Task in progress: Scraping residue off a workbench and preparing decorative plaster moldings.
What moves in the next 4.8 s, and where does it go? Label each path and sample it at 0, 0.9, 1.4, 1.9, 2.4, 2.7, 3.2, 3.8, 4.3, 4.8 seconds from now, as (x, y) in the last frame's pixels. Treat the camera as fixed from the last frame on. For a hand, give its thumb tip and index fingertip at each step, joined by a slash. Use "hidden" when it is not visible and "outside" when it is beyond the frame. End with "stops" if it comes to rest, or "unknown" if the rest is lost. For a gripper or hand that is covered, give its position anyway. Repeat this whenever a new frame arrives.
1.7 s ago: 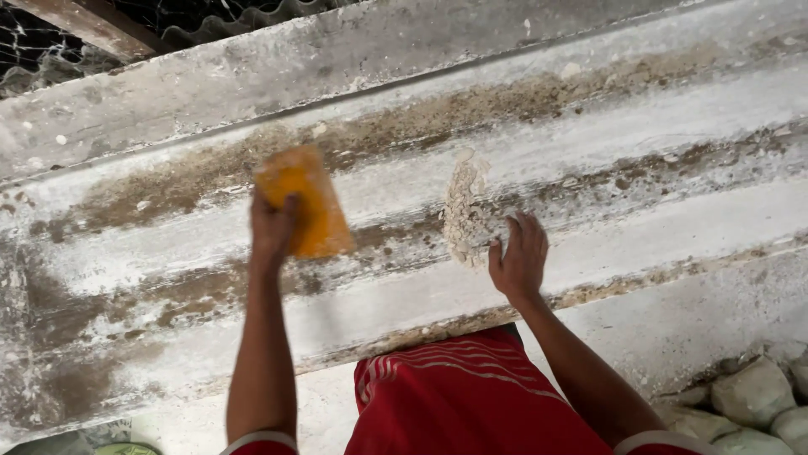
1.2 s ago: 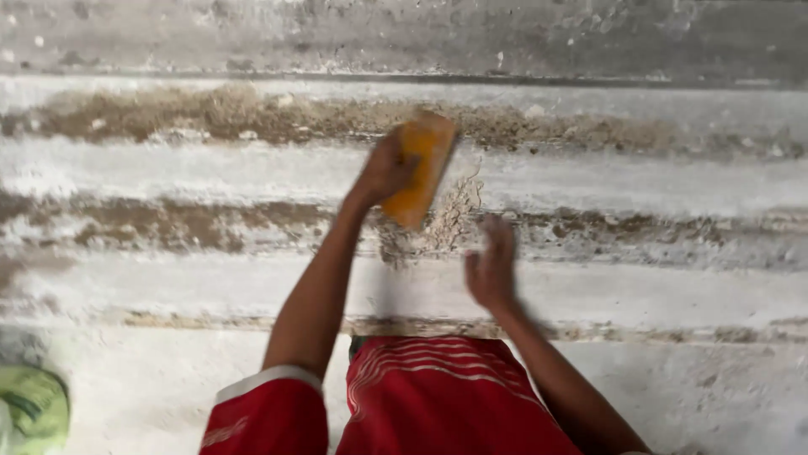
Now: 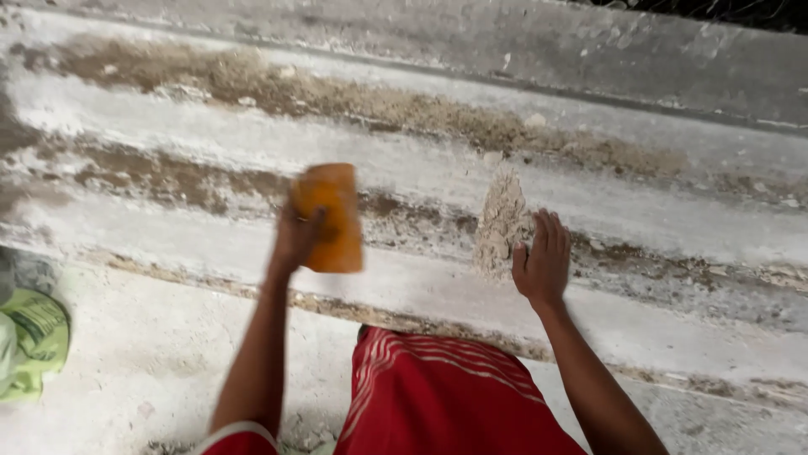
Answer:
orange plastic scraper: (328, 217) (496, 182) (208, 227) (375, 282) (386, 284) (398, 311) (388, 294) (448, 307) (515, 340) (624, 347)
left hand: (325, 206)/(320, 189) (500, 161)/(503, 128) (201, 217)/(191, 196) (368, 270)/(361, 243) (386, 271)/(386, 243) (379, 328)/(400, 302) (380, 310)/(383, 306) (440, 333)/(452, 324) (503, 357)/(521, 358) (618, 365)/(625, 364)
right hand: (524, 241)/(537, 215) (526, 237)/(539, 211) (521, 237)/(537, 212) (499, 263)/(519, 242) (468, 341)/(501, 332) (503, 333)/(513, 327) (516, 348)/(503, 324) (548, 349)/(518, 325) (645, 394)/(618, 363) (641, 396)/(621, 372)

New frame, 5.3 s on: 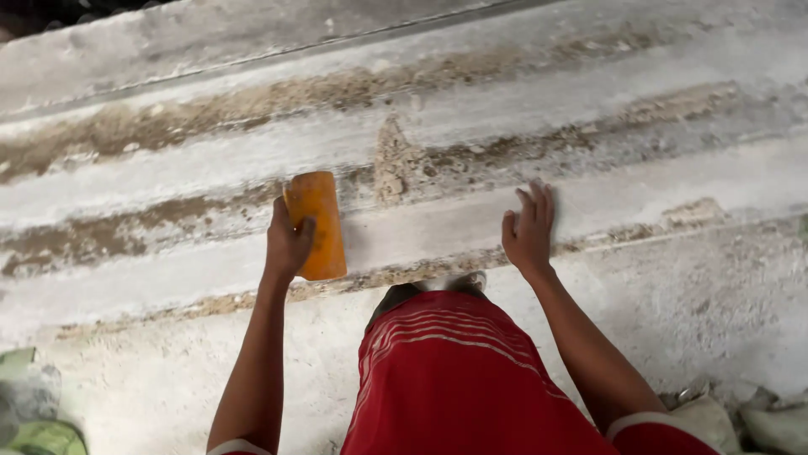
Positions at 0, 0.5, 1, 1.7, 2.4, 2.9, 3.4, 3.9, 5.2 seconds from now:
orange plastic scraper: (316, 226) (364, 222) (377, 192) (424, 167) (430, 134) (387, 107) (357, 146) (463, 176) (455, 177)
left hand: (310, 216)/(296, 200) (355, 214)/(331, 198) (373, 181)/(356, 160) (416, 152)/(405, 130) (429, 117)/(411, 86) (380, 94)/(370, 72) (348, 138)/(337, 113) (455, 166)/(442, 148) (448, 168)/(430, 151)
right hand: (512, 211)/(521, 190) (484, 209)/(493, 186) (480, 208)/(489, 185) (486, 208)/(495, 185) (488, 208)/(498, 186) (487, 208)/(497, 185) (486, 211)/(497, 188) (496, 214)/(508, 183) (588, 159)/(584, 134)

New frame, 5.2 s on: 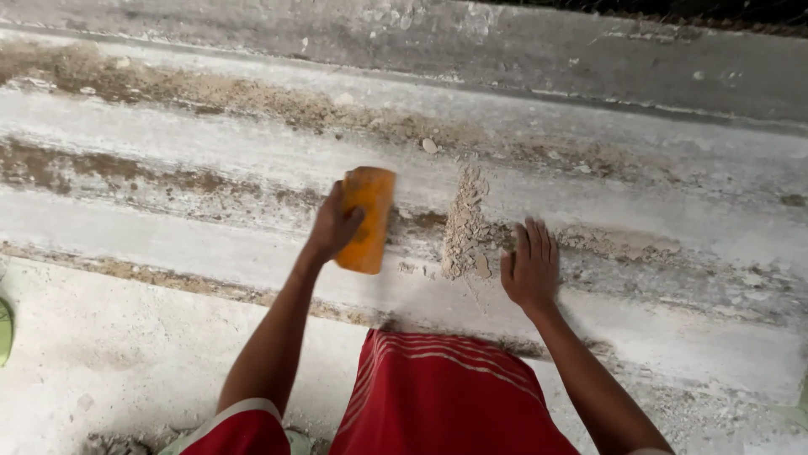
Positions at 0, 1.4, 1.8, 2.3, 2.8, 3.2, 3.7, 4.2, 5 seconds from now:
orange plastic scraper: (365, 220) (345, 178) (372, 148) (456, 149) (491, 153) (421, 156) (468, 244) (423, 227) (416, 296)
left hand: (360, 209)/(351, 185) (343, 166)/(335, 144) (370, 136)/(363, 107) (455, 133)/(454, 108) (493, 140)/(490, 112) (415, 145)/(417, 122) (467, 234)/(460, 210) (417, 218)/(409, 195) (408, 320)/(423, 317)
right hand: (505, 250)/(515, 223) (504, 248)/(513, 223) (506, 247)/(514, 222) (510, 248)/(520, 224) (509, 248)/(519, 224) (545, 265)/(563, 242) (541, 261)/(559, 236) (557, 278)/(575, 254) (589, 301)/(571, 294)

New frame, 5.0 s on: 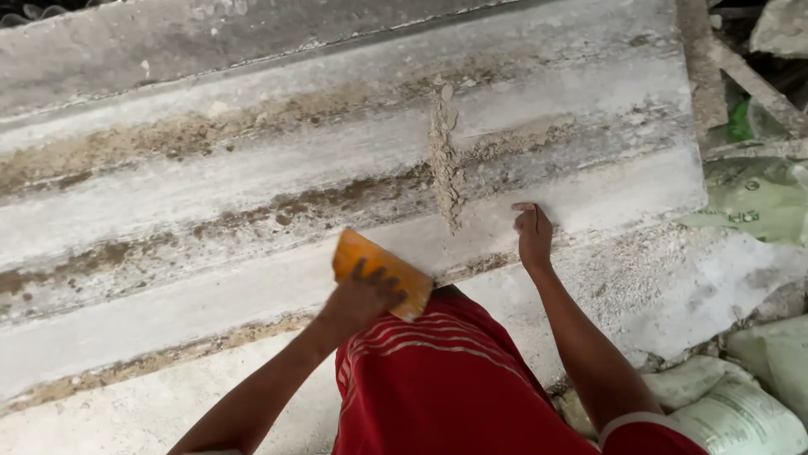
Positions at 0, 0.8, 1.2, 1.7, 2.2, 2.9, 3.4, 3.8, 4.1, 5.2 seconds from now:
orange plastic scraper: (383, 273) (452, 267) (490, 274) (506, 284) (523, 280) (498, 292) (498, 296) (565, 248) (514, 280) (607, 246)
left hand: (386, 298)/(397, 289) (451, 292)/(463, 285) (493, 295)/(494, 291) (510, 310)/(516, 298) (525, 304)/(533, 295) (503, 312)/(508, 303) (507, 317)/(513, 304) (568, 268)/(573, 261) (520, 298)/(524, 290) (613, 267)/(617, 260)
right hand: (529, 204)/(513, 208) (560, 268)/(556, 263) (601, 254)/(587, 251) (610, 251)/(592, 251) (604, 247)/(569, 260) (600, 245)/(567, 259) (602, 249)/(565, 261) (601, 257)/(563, 269) (620, 259)/(580, 264) (659, 268)/(623, 261)

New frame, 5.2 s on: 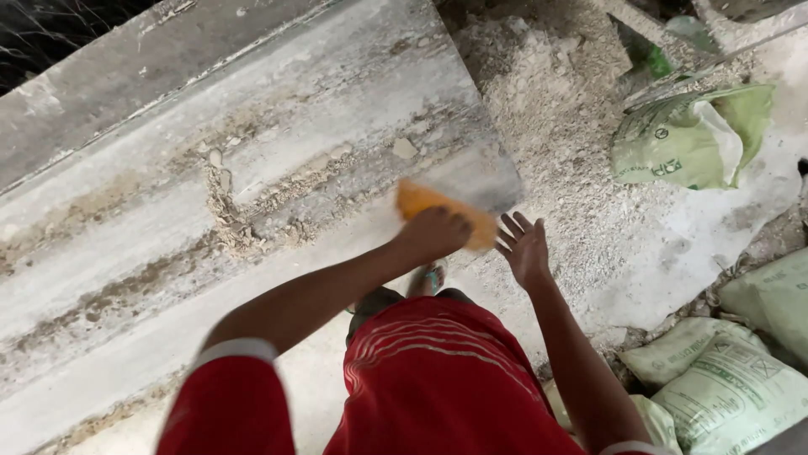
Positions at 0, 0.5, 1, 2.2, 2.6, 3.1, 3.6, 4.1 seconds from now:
orange plastic scraper: (446, 214) (476, 209) (381, 225) (440, 179) (399, 202) (457, 195) (488, 191) (465, 116)
left hand: (454, 237)/(460, 228) (487, 223)/(491, 216) (386, 240)/(396, 235) (453, 198)/(452, 192) (406, 219)/(411, 212) (459, 214)/(462, 208) (497, 208)/(502, 198) (473, 125)/(475, 105)
right hand: (540, 221)/(512, 214) (519, 225)/(522, 211) (491, 216)/(533, 191) (484, 226)/(521, 200) (486, 232)/(522, 205) (488, 232)/(516, 207) (490, 227)/(507, 210) (508, 217)/(566, 188)

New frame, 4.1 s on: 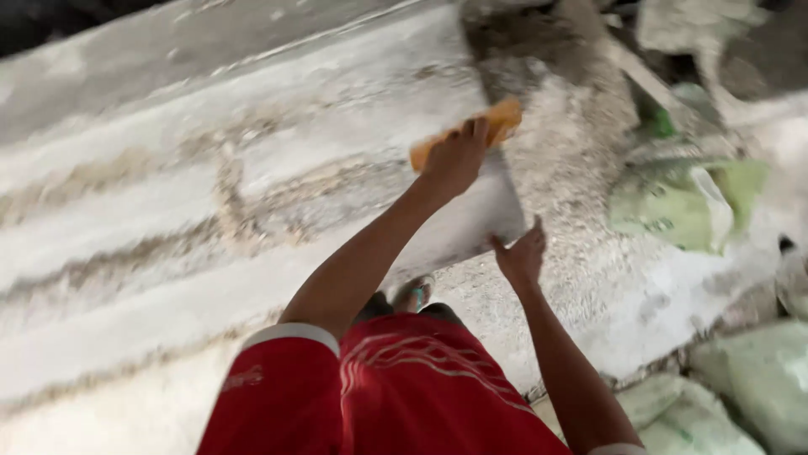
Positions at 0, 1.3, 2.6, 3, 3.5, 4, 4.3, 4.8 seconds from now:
orange plastic scraper: (466, 135) (184, 304) (200, 319) (224, 294) (258, 259) (266, 253) (234, 294) (199, 264)
left hand: (472, 145)/(477, 127) (153, 301)/(156, 285) (184, 315)/(173, 302) (212, 290)/(196, 279) (245, 253)/(238, 243) (259, 247)/(243, 238) (222, 287)/(208, 282) (185, 261)/(171, 251)
right hand: (486, 236)/(542, 217) (372, 238)/(376, 208) (375, 232)/(381, 207) (373, 232)/(376, 208) stops

